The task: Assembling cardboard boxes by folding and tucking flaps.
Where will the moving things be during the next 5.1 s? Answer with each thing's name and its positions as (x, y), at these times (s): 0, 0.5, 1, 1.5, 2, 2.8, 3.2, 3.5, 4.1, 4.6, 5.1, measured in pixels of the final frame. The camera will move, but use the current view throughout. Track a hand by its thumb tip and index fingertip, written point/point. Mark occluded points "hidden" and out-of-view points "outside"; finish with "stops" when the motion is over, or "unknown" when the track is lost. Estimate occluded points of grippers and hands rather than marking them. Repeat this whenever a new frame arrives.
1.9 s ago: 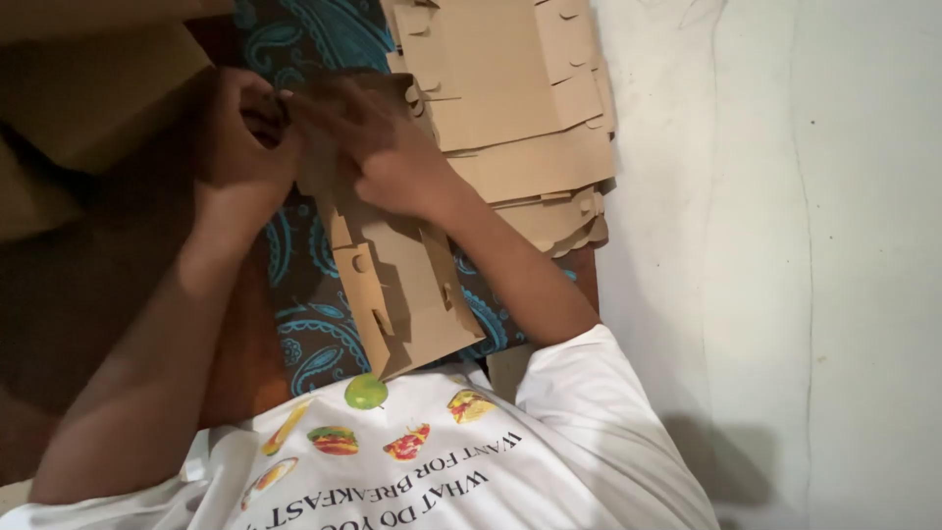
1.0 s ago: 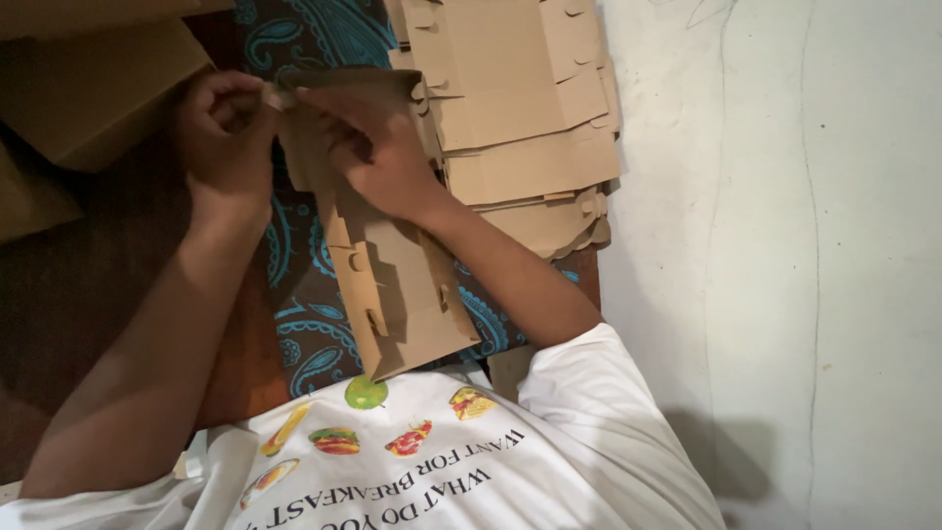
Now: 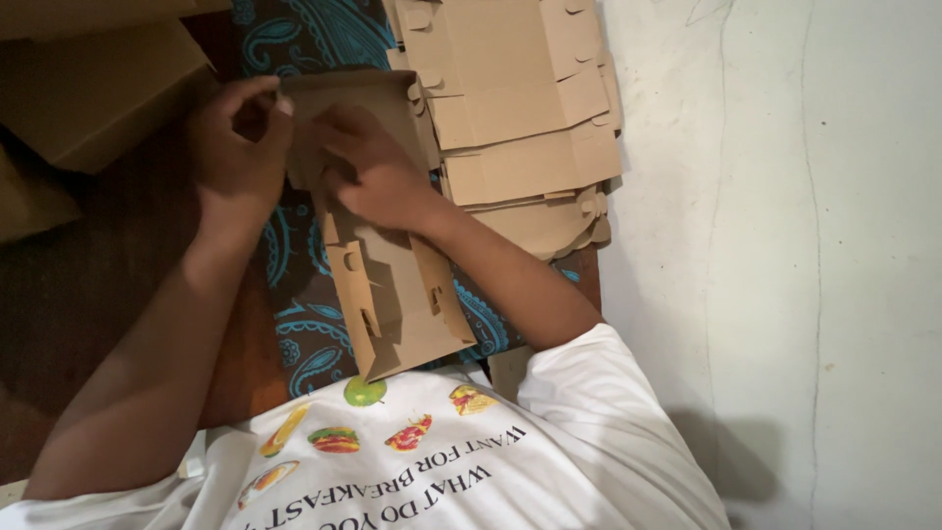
brown cardboard box with scalloped lid: (378, 228) (368, 200) (360, 187) (363, 178) (366, 212) (365, 204) (364, 202) (360, 204) (365, 208) (364, 180) (371, 170)
left hand: (281, 104)/(282, 86) (266, 90)/(285, 14) (392, 140)/(377, 160) (386, 134)/(399, 147) (430, 201)/(428, 179) (434, 210)/(438, 193) (431, 212)/(436, 196) (422, 212)/(437, 196) (392, 211)/(388, 195) (310, 165)/(284, 187) (337, 158)/(288, 153)
right hand: (330, 169)/(303, 134) (481, 142)/(464, 113) (407, 225)/(421, 196) (443, 200)/(443, 171) (440, 193)/(444, 181) (444, 198)/(451, 187) (443, 201)/(452, 182) (443, 189)/(449, 180) (435, 205)/(443, 180) (368, 218)/(372, 195) (321, 252)/(335, 215)

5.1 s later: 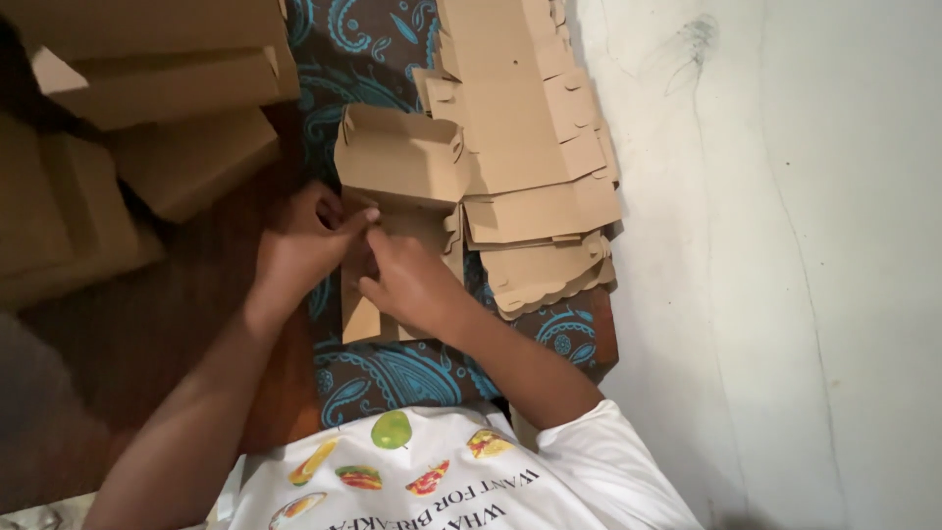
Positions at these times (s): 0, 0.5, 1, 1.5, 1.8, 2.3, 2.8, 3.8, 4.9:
left hand: (375, 208)/(334, 205) (333, 224)/(342, 214) (343, 214)/(339, 214) (358, 233)/(342, 220) (363, 233)/(340, 256) (377, 251)/(356, 266) (342, 275)/(340, 270) (337, 227)/(340, 220) (342, 215)/(338, 227)
right hand: (358, 287)/(370, 255) (407, 227)/(388, 215) (375, 256)/(378, 227) (374, 243)/(355, 214) (385, 253)/(351, 235) (389, 255)/(355, 224) (399, 244)/(356, 204) (361, 256)/(356, 214) (360, 245)/(352, 211)

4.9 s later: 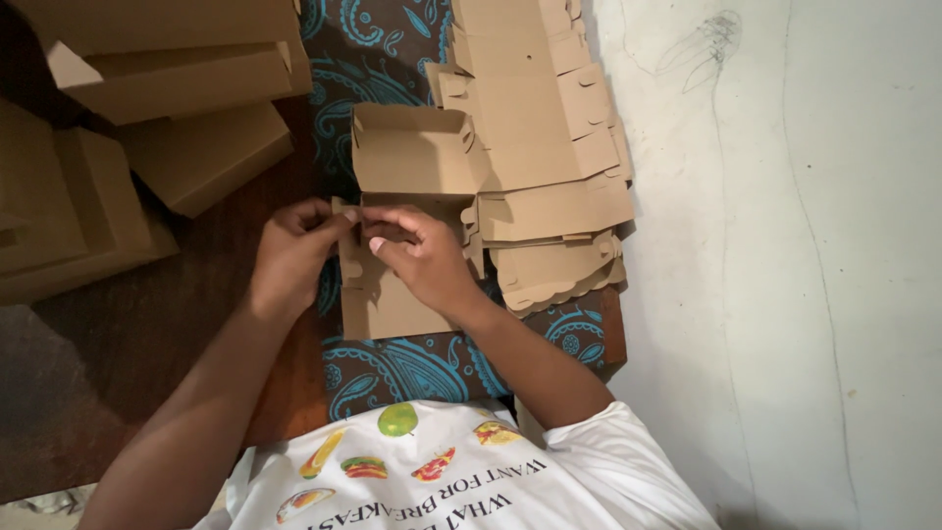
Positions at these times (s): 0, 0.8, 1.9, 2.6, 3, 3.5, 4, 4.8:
brown cardboard box with scalloped lid: (415, 213) (416, 212) (405, 214) (404, 169) (403, 168) stops
left hand: (353, 212)/(348, 223) (350, 212)/(349, 220) (372, 222)/(356, 232) (434, 205)/(414, 181) (459, 234)/(457, 208) (448, 230)/(447, 227) (447, 233)/(446, 220) (470, 243)/(465, 217)
right hand: (371, 242)/(363, 208) (373, 244)/(366, 206) (369, 259)/(368, 195) (454, 247)/(451, 186) (451, 239)/(468, 194) (458, 221)/(465, 196) (462, 218)/(445, 185) (465, 218)/(454, 188)

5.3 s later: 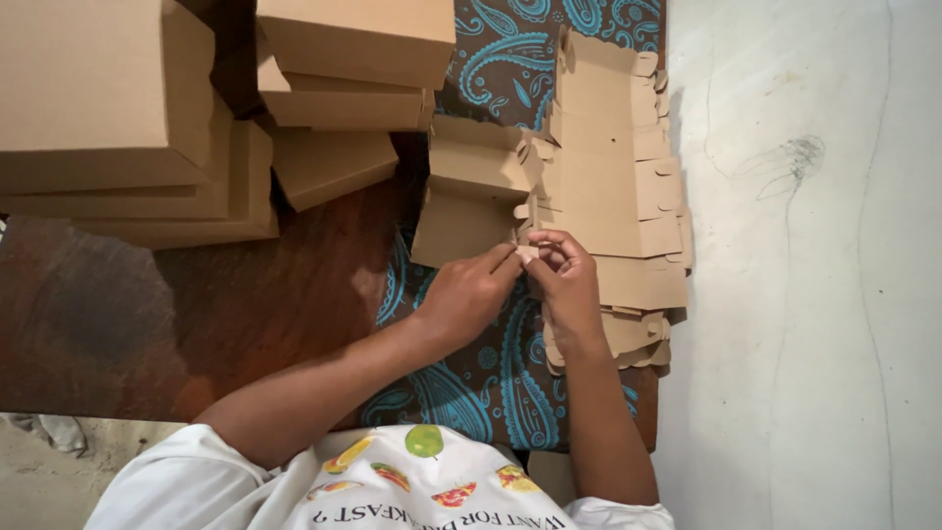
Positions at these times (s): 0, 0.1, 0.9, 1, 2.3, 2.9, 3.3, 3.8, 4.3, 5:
brown cardboard box with scalloped lid: (477, 200) (477, 199) (474, 194) (474, 195) (495, 194) (492, 198) (491, 201) (484, 214) (498, 215) (492, 231)
left hand: (519, 268)/(523, 253) (516, 266)/(520, 254) (508, 269)/(534, 251) (507, 272)/(535, 245) (424, 229)/(422, 225) (446, 251)/(433, 235) (435, 246)/(433, 236) (433, 214)/(422, 180) (448, 213)/(441, 192) (404, 235)/(425, 199)
right hand: (522, 256)/(528, 233) (521, 257)/(527, 234) (525, 264)/(526, 250) (524, 261)/(525, 249) (447, 270)/(454, 251) (453, 269)/(449, 265) (451, 268)/(456, 266) (531, 253)/(545, 232) (551, 222)/(576, 195) (553, 236)/(558, 206)

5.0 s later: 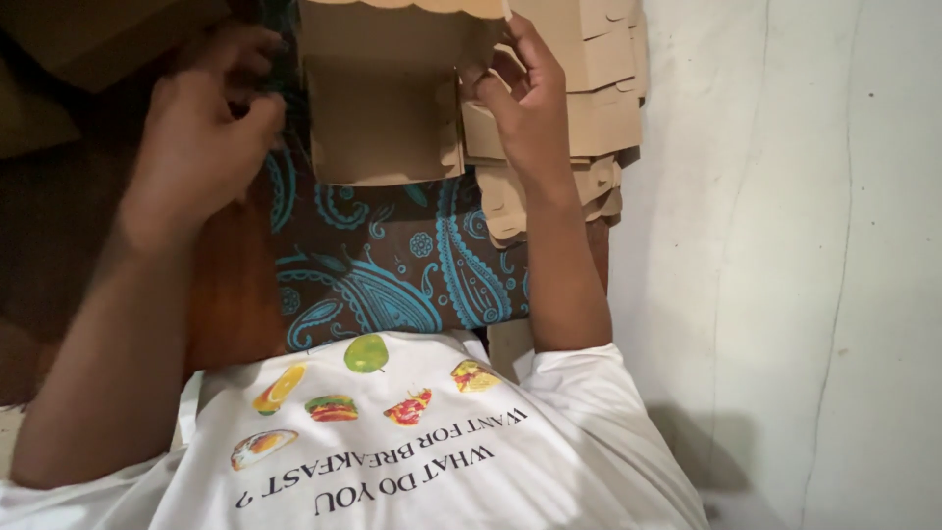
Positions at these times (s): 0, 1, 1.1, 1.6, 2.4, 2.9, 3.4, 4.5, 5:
brown cardboard box with scalloped lid: (390, 81) (388, 98) (386, 97) (402, 117) (400, 136) (392, 136) (408, 151) hidden hidden
left hand: (263, 106)/(278, 43) (295, 88)/(291, 78) (291, 87)/(291, 74) (311, 148)/(322, 70) (331, 206)/(331, 112) (371, 208)/(333, 133) (367, 220)/(359, 142) unknown
right hand: (476, 76)/(476, 28) (477, 72)/(482, 25) (476, 69)/(483, 24) (460, 115)/(464, 58) (511, 168)/(462, 120) (462, 186)/(457, 129) (481, 202)/(468, 144) (543, 187)/(555, 55) (543, 184)/(550, 50)

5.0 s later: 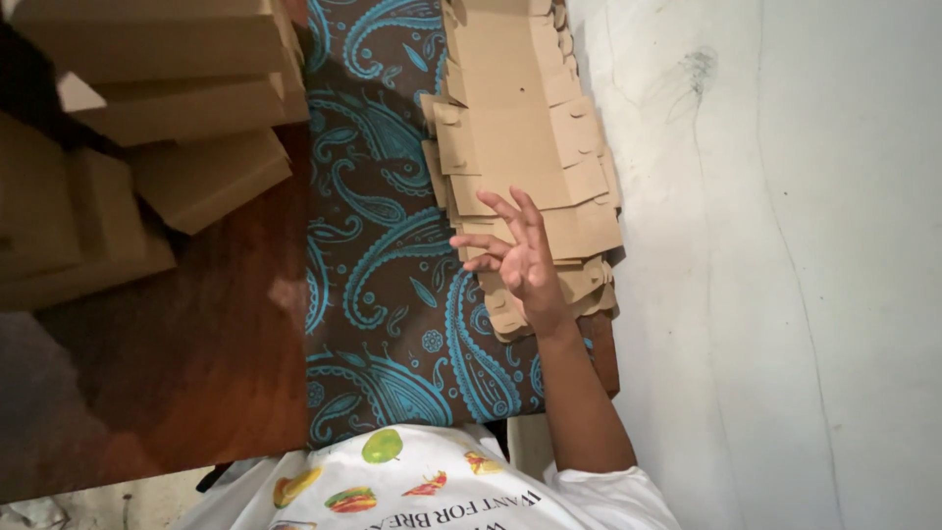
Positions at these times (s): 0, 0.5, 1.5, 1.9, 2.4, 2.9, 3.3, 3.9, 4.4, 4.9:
flat die-cut cardboard box blank: (512, 90) (512, 90) (535, 137) (556, 139) (539, 164) (542, 174) (543, 151) (524, 144) (511, 140) (513, 136)
right hand: (516, 285)/(517, 186) (493, 231)/(503, 197) (541, 192)/(544, 207) (615, 186)/(611, 188) (535, 191)/(546, 179) (505, 212)/(518, 217) (506, 217)/(502, 207) (461, 252)/(460, 248) (448, 260)/(443, 243) (461, 259)/(459, 234)

